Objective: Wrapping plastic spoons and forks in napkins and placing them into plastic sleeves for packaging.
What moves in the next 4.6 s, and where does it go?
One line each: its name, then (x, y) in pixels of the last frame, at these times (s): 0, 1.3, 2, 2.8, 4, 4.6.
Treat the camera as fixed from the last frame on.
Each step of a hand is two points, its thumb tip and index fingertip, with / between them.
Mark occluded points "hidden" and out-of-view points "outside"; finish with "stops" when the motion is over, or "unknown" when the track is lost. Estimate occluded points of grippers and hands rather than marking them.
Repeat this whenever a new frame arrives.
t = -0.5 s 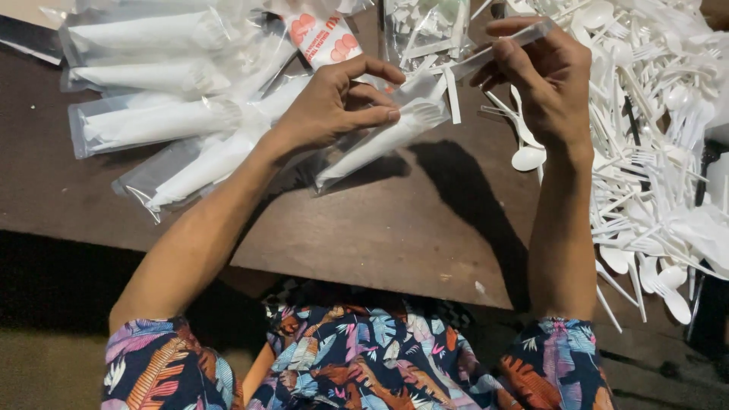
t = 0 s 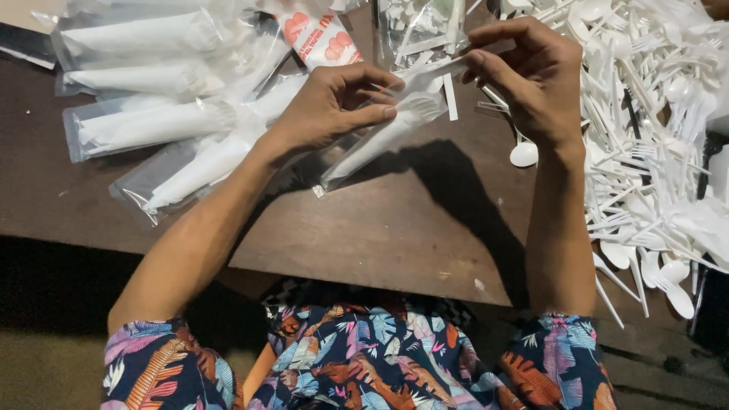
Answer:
clear sleeve with napkin-wrapped cutlery: (384, 134) (384, 136) (380, 135) (377, 139) (477, 77) outside
left hand: (393, 116)/(400, 86) (395, 112)/(404, 91) (394, 110)/(401, 89) (397, 114)/(401, 81) (392, 101)/(396, 98) (408, 164)/(406, 158)
right hand: (469, 55)/(472, 36) (427, 79)/(435, 69) (424, 84)/(424, 61) (425, 81)/(414, 41) (546, 28)/(555, 19) outside

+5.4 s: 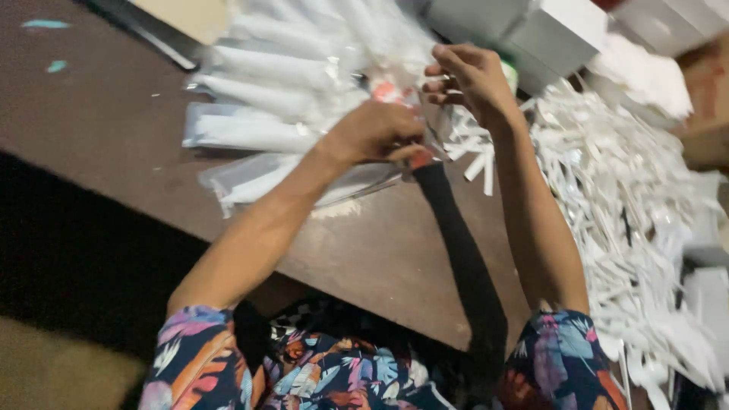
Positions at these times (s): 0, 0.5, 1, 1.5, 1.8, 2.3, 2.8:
white plastic utensil: hidden hidden hidden hidden hidden (624, 211) (663, 223)
left hand: (424, 148)/(418, 143) (416, 128)/(413, 124) (411, 152)/(407, 137) (401, 146)/(397, 130) (402, 145)/(396, 132) (430, 142)/(436, 128) (618, 205)/(651, 193)
right hand: (442, 53)/(436, 59) (608, 211)/(616, 204) (604, 216)/(609, 210) (606, 220)/(614, 216) (603, 217)/(615, 214) (638, 226)/(645, 220) (687, 233)/(697, 231)

